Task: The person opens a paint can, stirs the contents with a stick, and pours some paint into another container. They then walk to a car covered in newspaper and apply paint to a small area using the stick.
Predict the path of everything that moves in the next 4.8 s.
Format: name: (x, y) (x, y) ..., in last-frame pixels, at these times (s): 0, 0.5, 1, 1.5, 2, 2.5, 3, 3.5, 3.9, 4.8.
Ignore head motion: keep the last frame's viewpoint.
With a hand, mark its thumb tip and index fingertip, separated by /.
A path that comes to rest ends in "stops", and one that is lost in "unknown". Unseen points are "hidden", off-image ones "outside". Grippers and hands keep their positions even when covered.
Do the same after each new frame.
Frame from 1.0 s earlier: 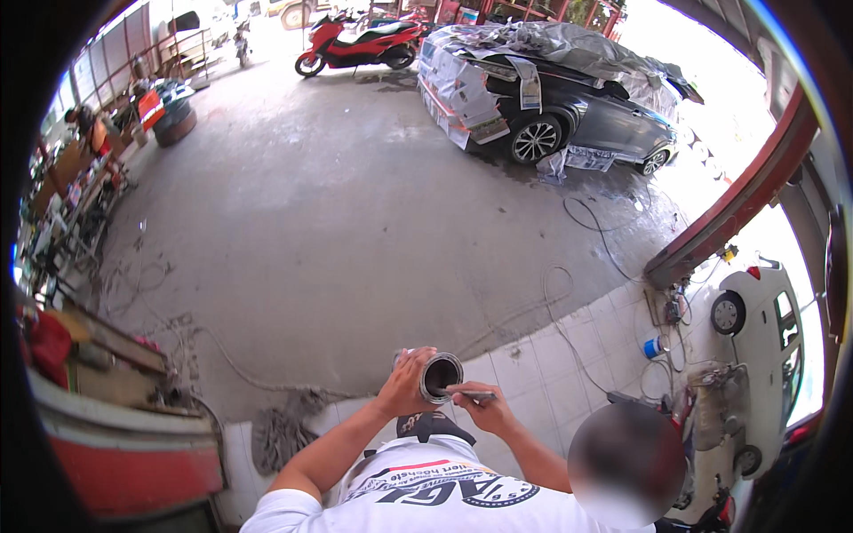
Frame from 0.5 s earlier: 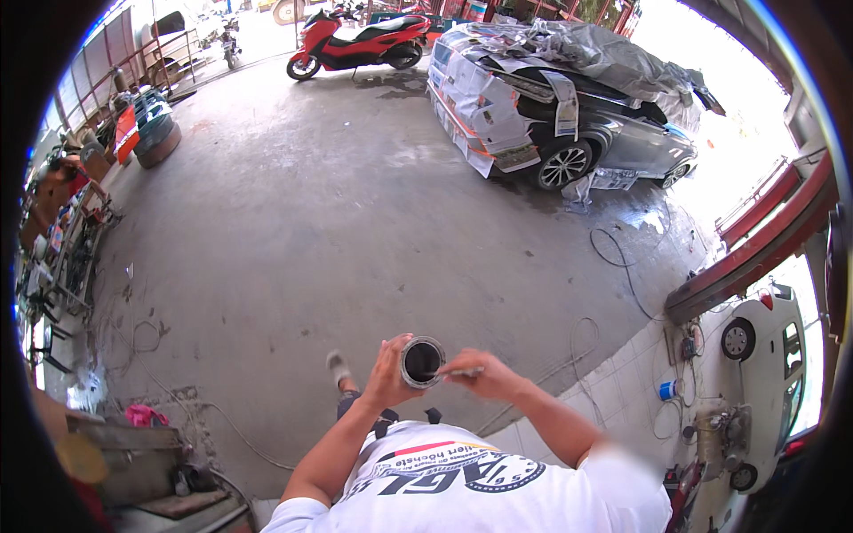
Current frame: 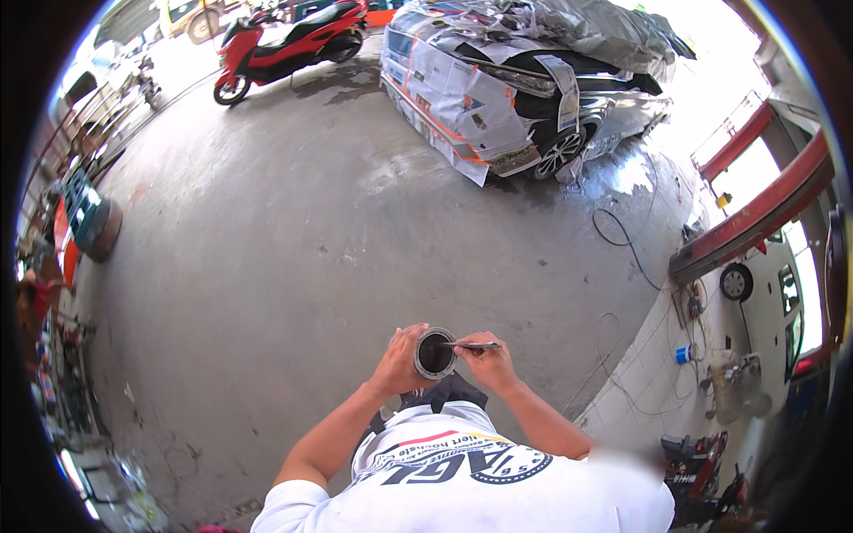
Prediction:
small open metal paint can: (435, 353) (384, 173) (393, 140) (427, 148) (442, 151) (448, 153) (447, 153) (445, 150) (421, 139) (399, 121)
flat paint-stained stirring stick: (468, 345) (411, 156) (404, 130) (439, 148) (456, 161) (467, 154) (468, 155) (462, 153) (437, 146) (411, 117)
left hand: (435, 380)/(426, 327) (386, 194)/(378, 154) (389, 148)/(397, 129) (424, 157)/(428, 138) (440, 160)/(442, 143) (447, 160)/(447, 147) (445, 160)/(447, 147) (442, 157)/(445, 145) (418, 146)/(422, 132) (401, 128)/(396, 114)
right hand: (457, 348)/(458, 343) (399, 160)/(402, 159) (401, 129)/(402, 126) (432, 146)/(434, 149) (458, 160)/(455, 162) (471, 153)/(469, 155) (473, 154)/(472, 156) (467, 152)/(465, 154) (443, 144)/(444, 139) (430, 131)/(439, 126)

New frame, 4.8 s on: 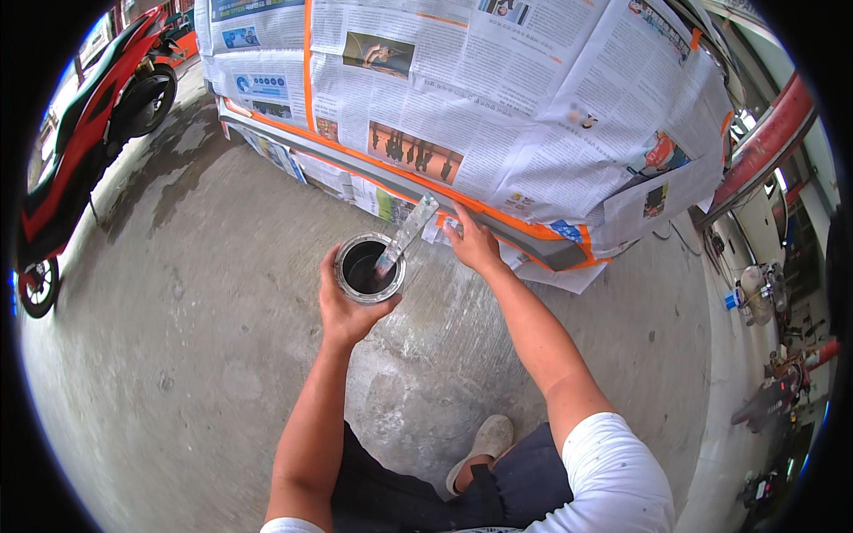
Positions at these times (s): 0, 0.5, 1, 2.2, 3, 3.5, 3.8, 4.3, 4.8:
small open metal paint can: (369, 268) (369, 270) (354, 272) (426, 280) (506, 304) (491, 271) stops
flat paint-stained stirring stick: (405, 236) (406, 237) (389, 239) (466, 265) (535, 315) (537, 291) (551, 271) stops
left hand: (399, 296)/(341, 244) (398, 297)/(341, 245) (383, 296)/(327, 250) (437, 310)/(405, 251) (501, 327)/(505, 276) (498, 296)/(475, 247) (505, 289)/(469, 244) (511, 293)/(474, 249) (511, 292)/(472, 247)
right hand: (445, 229)/(456, 201) (465, 229)/(483, 207) (439, 228)/(455, 201) (465, 292)/(466, 274) (527, 318)/(528, 308) (557, 289)/(548, 295) (584, 278)/(573, 282) stops

